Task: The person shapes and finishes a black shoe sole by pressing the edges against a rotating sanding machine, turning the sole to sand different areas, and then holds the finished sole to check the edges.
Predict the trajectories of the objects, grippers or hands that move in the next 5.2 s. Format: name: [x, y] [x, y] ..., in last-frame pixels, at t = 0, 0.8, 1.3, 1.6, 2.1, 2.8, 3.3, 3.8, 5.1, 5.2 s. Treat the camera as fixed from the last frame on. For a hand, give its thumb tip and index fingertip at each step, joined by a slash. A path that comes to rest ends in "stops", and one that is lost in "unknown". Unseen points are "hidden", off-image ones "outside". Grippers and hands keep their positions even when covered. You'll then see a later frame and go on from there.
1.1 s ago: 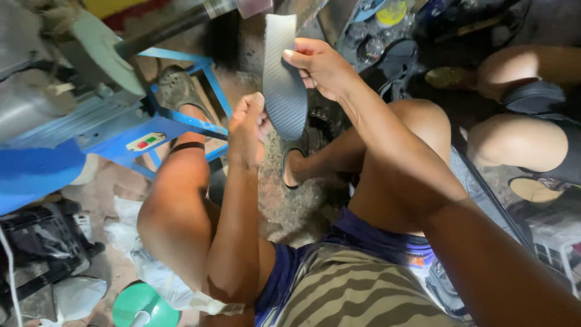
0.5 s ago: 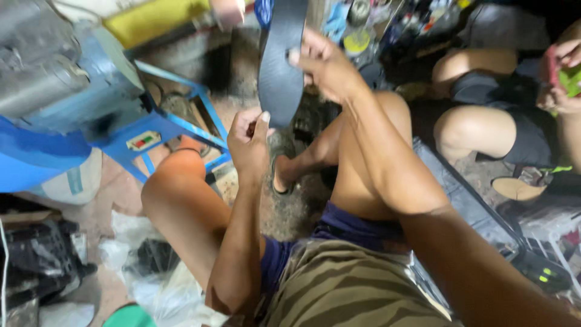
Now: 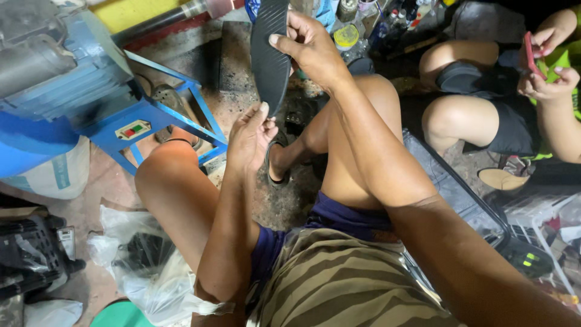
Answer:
black shoe sole: [271, 45] [291, 39] [299, 57] [295, 51] [291, 64] [260, 70] [265, 60] [274, 31] [252, 16] [252, 13]
left hand: [261, 107]/[265, 107] [250, 94]/[264, 85] [251, 113]/[252, 118] [221, 107]/[225, 109] [272, 117]/[257, 104] [232, 103]/[224, 93] [221, 94]/[221, 95] [241, 66]/[260, 62] [242, 12]/[248, 10] [243, 15]/[251, 16]
right hand: [273, 41]/[266, 27] [284, 26]/[289, 15] [291, 57]/[288, 52] [307, 48]/[298, 55] [305, 65]/[288, 58] [268, 69]/[269, 67] [262, 58]/[268, 61] [275, 27]/[278, 35] [249, 18]/[250, 12] [246, 23]/[249, 11]

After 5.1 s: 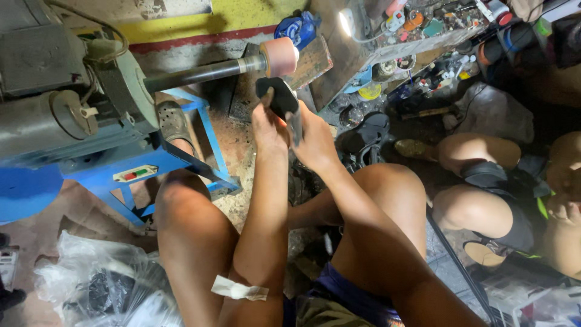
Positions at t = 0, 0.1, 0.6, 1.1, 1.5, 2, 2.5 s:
black shoe sole: [284, 103] [283, 97] [279, 98] [288, 108] [295, 118] [291, 127] [282, 121]
left hand: [270, 90]/[276, 89] [269, 90]/[276, 92] [270, 85]/[276, 85] [275, 93]/[284, 90] [282, 97]/[292, 96] [286, 105]/[293, 105] [269, 96]/[288, 103]
right hand: [286, 114]/[287, 107] [281, 116]/[286, 105] [277, 111]/[279, 94] [286, 128]/[292, 100] [293, 131]/[298, 105] [322, 130]/[300, 134] [287, 121]/[280, 109]

